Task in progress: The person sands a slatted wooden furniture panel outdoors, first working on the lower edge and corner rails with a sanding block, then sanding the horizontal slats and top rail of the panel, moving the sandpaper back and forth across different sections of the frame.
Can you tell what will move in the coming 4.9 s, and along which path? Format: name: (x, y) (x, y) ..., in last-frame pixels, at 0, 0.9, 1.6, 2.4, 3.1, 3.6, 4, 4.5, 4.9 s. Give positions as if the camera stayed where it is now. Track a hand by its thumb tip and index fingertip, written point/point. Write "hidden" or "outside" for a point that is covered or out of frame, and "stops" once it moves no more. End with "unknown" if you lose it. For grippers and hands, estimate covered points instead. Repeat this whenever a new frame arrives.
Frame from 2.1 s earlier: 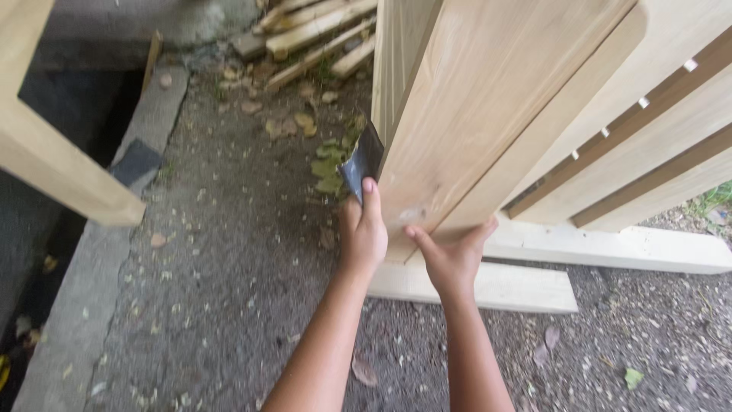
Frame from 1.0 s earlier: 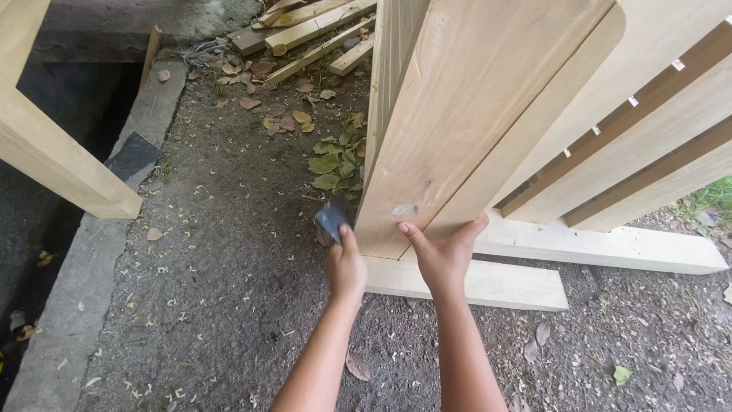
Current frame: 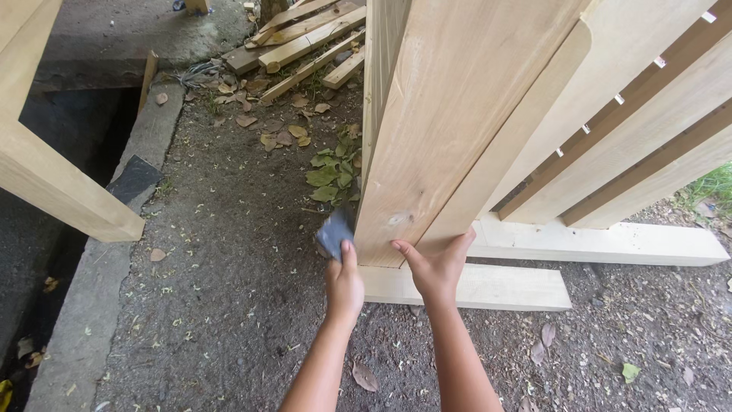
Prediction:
dark sandpaper sheet with tan backing: (334, 236) (336, 256) (338, 206) (336, 250) (353, 224) (369, 241) (373, 240) (384, 236) (392, 286)
left hand: (347, 241)/(359, 245) (349, 257)/(363, 278) (349, 227)/(351, 217) (347, 252)/(360, 258) (381, 241)/(364, 228) (394, 246)/(356, 226) (408, 251)/(379, 226) (417, 249)/(396, 218) (388, 296)/(387, 276)
right hand: (392, 242)/(457, 216) (392, 242)/(454, 218) (392, 241)/(456, 218) (401, 296)/(419, 259) (387, 303)/(409, 271) (414, 308)/(429, 276) (420, 311)/(438, 275) (441, 319)/(450, 277) (421, 305)/(439, 252)

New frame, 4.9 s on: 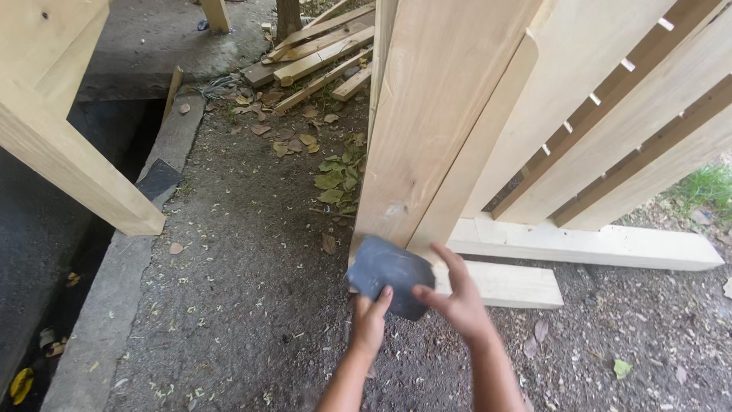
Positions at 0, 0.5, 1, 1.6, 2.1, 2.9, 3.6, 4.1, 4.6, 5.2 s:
dark sandpaper sheet with tan backing: (390, 276) (426, 241) (393, 228) (423, 225) (447, 198) (398, 258) (408, 227) (410, 238) (407, 252) (411, 239)
left hand: (386, 285)/(386, 269) (367, 240)/(361, 237) (331, 200)/(359, 206) (330, 197)/(359, 206) (328, 200)/(358, 208) (336, 197)/(359, 205) (336, 200)/(359, 206) (338, 202)/(359, 208) (339, 207)/(359, 211) (340, 212)/(361, 209)
right hand: (416, 293)/(434, 245) (430, 261)/(433, 238) (378, 246)/(359, 226) (408, 227)/(399, 203) (414, 206)/(427, 180) (379, 266)/(361, 238) (397, 237)/(376, 213) (396, 241)/(377, 218) (388, 261)/(377, 236) (393, 242)/(379, 221)

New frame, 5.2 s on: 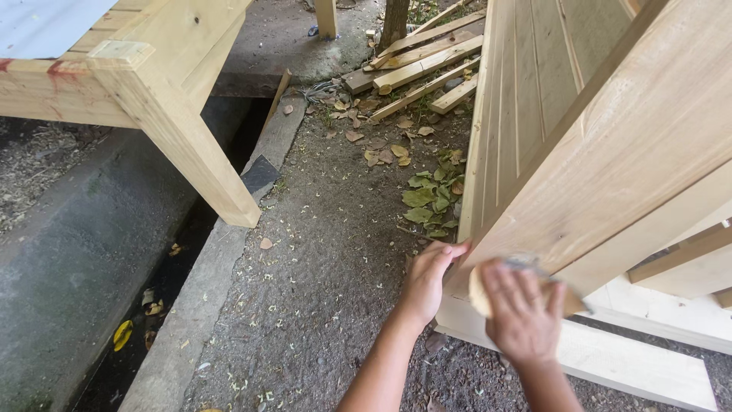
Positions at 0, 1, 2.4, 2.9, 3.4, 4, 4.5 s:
dark sandpaper sheet with tan backing: (523, 288) (499, 307) (580, 239) (525, 260) (546, 287) (466, 324) (513, 344)
right hand: (498, 287)/(486, 260) (477, 318)/(460, 282) (524, 248)/(551, 216) (487, 271)/(482, 240) (506, 292)/(512, 262) (449, 338)/(443, 306) (490, 336)/(492, 312)

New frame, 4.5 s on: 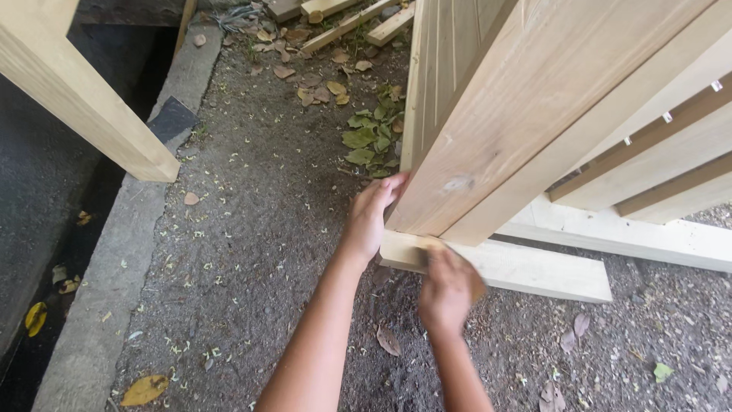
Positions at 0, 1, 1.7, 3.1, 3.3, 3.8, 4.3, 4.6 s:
dark sandpaper sheet with tan backing: (453, 269) (505, 286) (408, 259) (411, 268) (407, 268) (404, 265) (337, 58) outside
left hand: (385, 180)/(406, 173) (383, 233)/(389, 233) (374, 236)/(379, 226) (367, 217)/(381, 225) (366, 215)/(382, 224) (374, 208)/(391, 212) (292, 97)/(283, 90) outside
right hand: (432, 265)/(433, 243) (476, 278)/(486, 256) (400, 276)/(402, 254) (400, 278)/(397, 248) (395, 276)/(390, 246) (389, 275)/(386, 244) (344, 104)/(355, 53) outside

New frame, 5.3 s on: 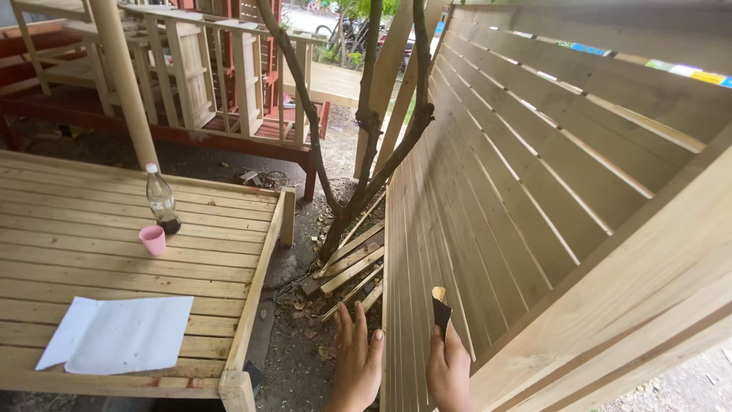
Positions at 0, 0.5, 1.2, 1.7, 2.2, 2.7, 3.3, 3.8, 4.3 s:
dark sandpaper sheet with tan backing: (440, 311) (431, 252) (455, 174) (506, 131) (520, 121) (582, 117) (595, 128) (571, 110) (586, 127)
left hand: (378, 330)/(355, 303) (396, 260)/(380, 240) (442, 159)/(438, 152) (484, 123)/(493, 121) (511, 113)/(522, 93) (553, 112)/(564, 81) (538, 113)/(551, 86) stops
right hand: (439, 328)/(442, 308) (427, 265)/(430, 252) (448, 173)/(448, 172) (496, 133)/(497, 137) (506, 124)/(521, 123) (565, 124)/(586, 97) (576, 138)/(605, 107) (564, 92)/(587, 73) (587, 114)/(617, 101)

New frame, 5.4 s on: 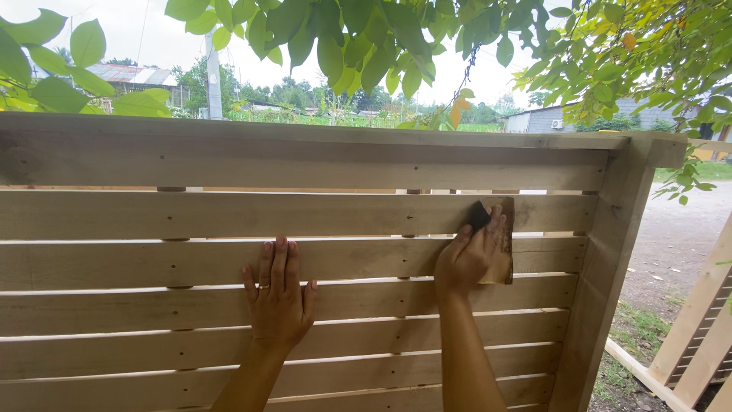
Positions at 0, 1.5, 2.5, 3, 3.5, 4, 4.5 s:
dark sandpaper sheet with tan backing: (489, 239) (567, 233) (573, 225) (492, 247) (501, 240) (547, 235) (559, 228)
left hand: (311, 280)/(290, 244) (431, 240)/(427, 205) (450, 223)/(446, 195) (444, 219)/(448, 192) (442, 219)/(446, 194) (446, 217)/(446, 193) (443, 218)/(431, 180)
right hand: (458, 227)/(474, 203) (514, 230)/(526, 207) (525, 226)/(533, 201) (499, 239)/(504, 213) (479, 238)/(489, 206) (498, 235)/(524, 203) (517, 219)/(558, 198)

